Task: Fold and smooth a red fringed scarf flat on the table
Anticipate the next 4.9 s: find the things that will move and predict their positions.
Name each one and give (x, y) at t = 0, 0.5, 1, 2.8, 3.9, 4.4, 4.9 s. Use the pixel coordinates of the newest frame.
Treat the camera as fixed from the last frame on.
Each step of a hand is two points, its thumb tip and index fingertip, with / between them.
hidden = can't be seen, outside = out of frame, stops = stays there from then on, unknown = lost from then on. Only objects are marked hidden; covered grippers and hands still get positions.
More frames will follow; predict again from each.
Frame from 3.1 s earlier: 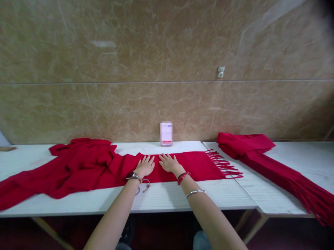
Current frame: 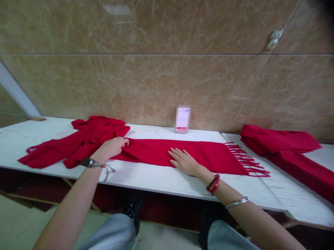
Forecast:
red fringed scarf: (142, 151) (142, 151) (150, 152) (145, 151) (146, 153) (151, 152) (155, 151)
left hand: (118, 146)/(128, 146) (119, 145)/(124, 144) (147, 144)/(147, 142) (111, 161)/(128, 158) (139, 145)/(144, 146) (146, 153)/(142, 144) (152, 146)/(149, 140)

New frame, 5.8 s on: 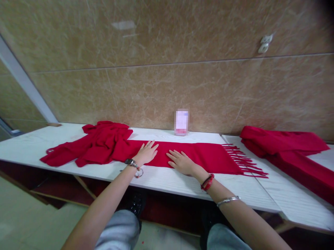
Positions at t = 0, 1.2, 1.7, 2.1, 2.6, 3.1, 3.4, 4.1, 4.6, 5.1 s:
red fringed scarf: (157, 155) (157, 155) (153, 157) (153, 157) (150, 154) (145, 149) stops
left hand: (157, 152)/(159, 145) (161, 154)/(161, 147) (164, 151)/(163, 145) (164, 151)/(163, 145) (164, 151)/(164, 144) (163, 164)/(162, 152) (162, 168)/(163, 151) (155, 161)/(161, 161) (159, 162)/(163, 166) (156, 167)/(164, 169)
right hand: (169, 163)/(166, 154) (215, 152)/(212, 150) (171, 160)/(170, 154) (185, 161)/(180, 158) (217, 159)/(212, 155) (167, 173)/(162, 164) (169, 170)/(165, 164) (172, 166)/(167, 163) (172, 164)/(168, 166) (173, 168)/(165, 169)

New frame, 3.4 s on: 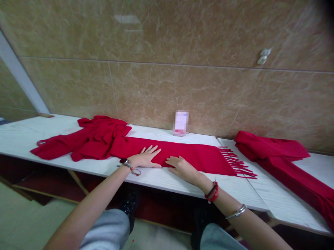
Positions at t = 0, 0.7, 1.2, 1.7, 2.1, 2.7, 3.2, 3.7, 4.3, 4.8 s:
red fringed scarf: (143, 146) (143, 145) (143, 146) (143, 147) (143, 147) (148, 152) (150, 152) (152, 153) (144, 149) (140, 149)
left hand: (160, 167)/(161, 150) (153, 159)/(159, 160) (157, 161)/(162, 164) (155, 165)/(162, 168) (159, 162)/(161, 156) (153, 152)/(151, 145) (150, 154)/(150, 147) (152, 149)/(151, 142) (158, 146)/(157, 141) (158, 146)/(156, 141)
right hand: (168, 169)/(163, 162) (170, 165)/(165, 162) (170, 163)/(165, 165) (171, 168)/(163, 168) (168, 166)/(166, 156) (156, 155)/(157, 147) (172, 163)/(168, 157) (194, 154)/(192, 149) (179, 147)/(179, 143) (206, 148)/(208, 143)

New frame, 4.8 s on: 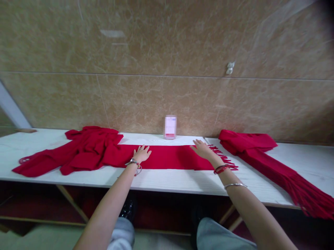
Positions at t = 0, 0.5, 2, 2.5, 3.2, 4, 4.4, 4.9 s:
red fringed scarf: (133, 156) (141, 158) (149, 148) (161, 158) (159, 156) (138, 149) (137, 151) (136, 152)
right hand: (194, 148)/(196, 143) (154, 166)/(152, 167) (163, 155)/(160, 155) (210, 152)/(202, 144) (224, 161)/(214, 155) (199, 148)/(195, 147) (208, 153)/(199, 148) (206, 156)/(197, 152)

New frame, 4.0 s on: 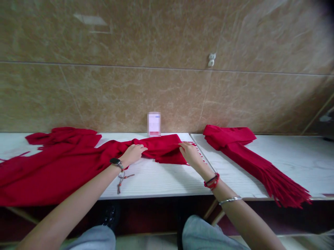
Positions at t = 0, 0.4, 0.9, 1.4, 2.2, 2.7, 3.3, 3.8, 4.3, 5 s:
red fringed scarf: (114, 153) (112, 156) (111, 157) (112, 157) (114, 160) (114, 160) (118, 158) (119, 158) (119, 157) (126, 156)
left hand: (139, 152)/(148, 150) (143, 156)/(150, 155) (144, 157)/(159, 153) (141, 159)/(157, 154) (155, 160)/(170, 154) (154, 167)/(171, 162) (158, 143)/(157, 145) (158, 142)/(159, 143) (159, 140)/(159, 142) (180, 150)/(182, 145)
right hand: (181, 148)/(177, 146) (190, 152)/(182, 147) (189, 155)/(180, 151) (191, 158)/(178, 153) (192, 156)/(185, 150) (193, 159)/(183, 155) (181, 138)/(181, 135) (179, 139)/(177, 139) (180, 137)/(178, 137) (186, 156)/(182, 151)

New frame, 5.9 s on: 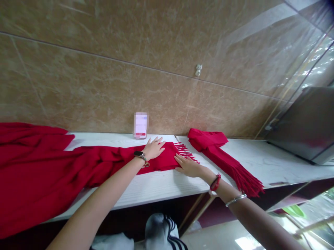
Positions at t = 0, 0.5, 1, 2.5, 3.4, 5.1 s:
red fringed scarf: (102, 164) (83, 169) (90, 166) (97, 163) (101, 163) (100, 164)
left hand: (164, 149)/(166, 143) (74, 187)/(63, 166) (76, 160)/(72, 155) (139, 160)/(150, 159) (162, 170)/(164, 164) (166, 166)/(169, 162)
right hand: (176, 168)/(174, 157) (140, 163)/(139, 153) (148, 159)/(146, 147) (181, 162)/(173, 162) (188, 160)/(179, 158) (194, 169)/(187, 164)

